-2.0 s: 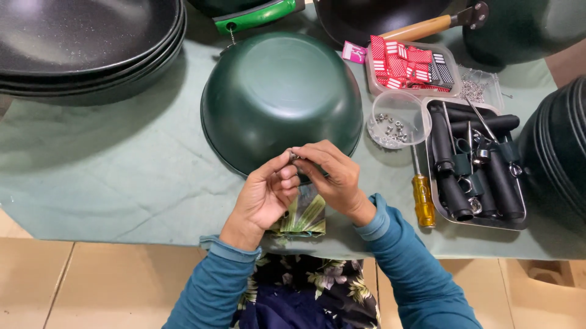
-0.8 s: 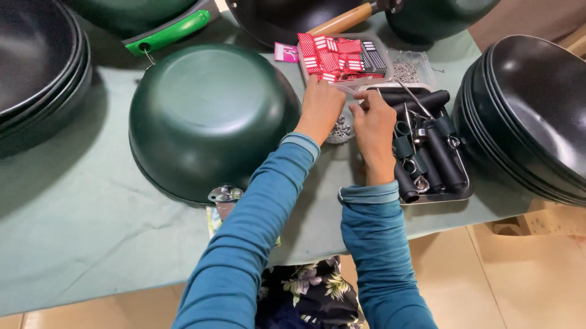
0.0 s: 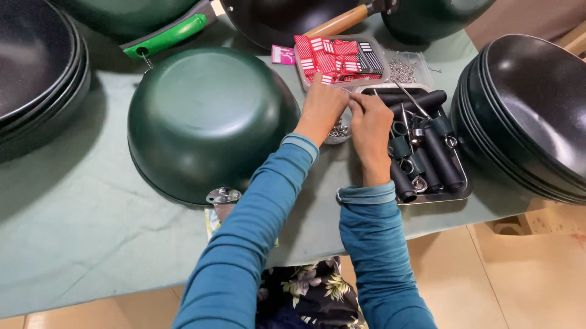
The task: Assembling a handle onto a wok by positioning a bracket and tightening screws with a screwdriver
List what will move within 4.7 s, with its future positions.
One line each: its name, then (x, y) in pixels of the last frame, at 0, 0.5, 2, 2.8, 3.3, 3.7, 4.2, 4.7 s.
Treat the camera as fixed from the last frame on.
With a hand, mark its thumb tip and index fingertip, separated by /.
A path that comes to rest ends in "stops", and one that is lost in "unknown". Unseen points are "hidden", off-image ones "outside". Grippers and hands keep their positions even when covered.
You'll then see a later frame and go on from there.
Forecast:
green wok with metal handle bracket: (212, 125) (212, 125) (221, 114) stops
left hand: (339, 98)/(342, 106) (282, 127)/(287, 123) (220, 198)/(198, 179) (235, 187)/(232, 182) (233, 186)/(233, 186) stops
right hand: (352, 101)/(350, 94) (290, 123)/(285, 114) (280, 200)/(277, 193) (251, 185)/(247, 169) (257, 178)/(254, 166) (297, 161)/(294, 152) (297, 172)/(296, 165) (250, 173)/(252, 168)

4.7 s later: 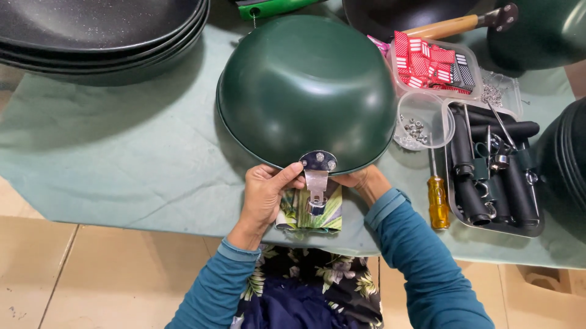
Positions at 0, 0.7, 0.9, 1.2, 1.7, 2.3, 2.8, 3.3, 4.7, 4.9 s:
small metal nut: hidden hidden hidden (323, 204) hidden hidden hidden hidden (299, 167) (296, 167)
left hand: (300, 166)/(298, 169) (292, 164)/(291, 166) (293, 165)/(292, 166) (296, 166)/(296, 165) (296, 168)/(296, 165) (292, 167)/(294, 167) (292, 165)/(293, 165) (295, 168)/(293, 158) stops
right hand: (315, 160)/(318, 155) (318, 202)/(314, 195) (324, 210)/(318, 203) (332, 208)/(327, 202) (320, 177)/(314, 168) (296, 167)/(291, 171) (296, 164)/(295, 173) (293, 171)/(292, 168) (324, 165)/(314, 174) (324, 164)/(298, 170)

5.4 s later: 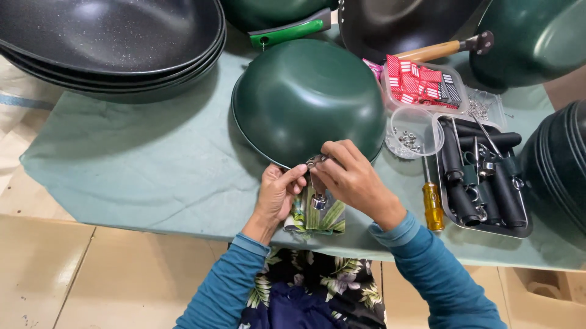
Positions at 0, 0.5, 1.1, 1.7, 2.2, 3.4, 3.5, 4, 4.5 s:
green wok with metal handle bracket: (309, 105) (309, 105) (310, 106) (310, 106) (310, 108) (309, 110) (309, 112) (309, 117) (310, 127)
folded leaf-print cloth: (317, 213) (317, 213) (317, 213) (317, 213) (317, 213) (317, 213) (317, 213) (311, 214) (382, 202)
small metal nut: (311, 164) (310, 164) (310, 165) (311, 166) (313, 170) (310, 165) (310, 167) (309, 173) (304, 185)
left hand: (304, 170)/(300, 163) (303, 168)/(299, 163) (307, 169)/(304, 167) (304, 169)/(300, 163) (305, 171)/(300, 164) (304, 169)/(298, 163) (303, 170)/(297, 164) (302, 178)/(297, 170) (294, 186)/(290, 178)
right hand: (317, 166)/(318, 166) (309, 168)/(315, 162) (308, 175)/(313, 167) (315, 169)/(313, 159) (316, 177)/(328, 179) (337, 181)/(342, 197) (355, 180)/(347, 198) (326, 205)/(335, 190) (392, 204)/(395, 184)

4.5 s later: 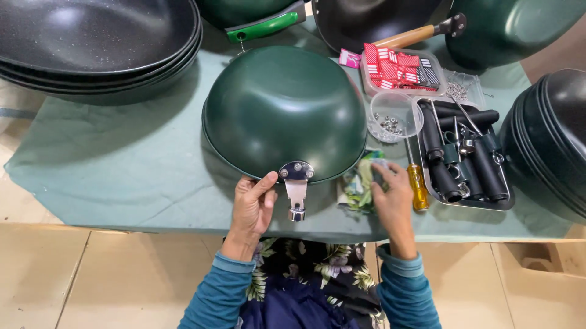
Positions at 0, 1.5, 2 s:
green wok with metal handle bracket: (285, 115) (331, 154) (287, 115)
folded leaf-print cloth: (363, 185) (393, 206) (393, 206)
small metal nut: (284, 173) (235, 212) hidden
left hand: (274, 174)/(269, 166) (220, 198)/(194, 154) (204, 187)/(203, 184)
right hand: (373, 186)/(374, 167) (453, 114)/(442, 88) (375, 113)/(385, 104)

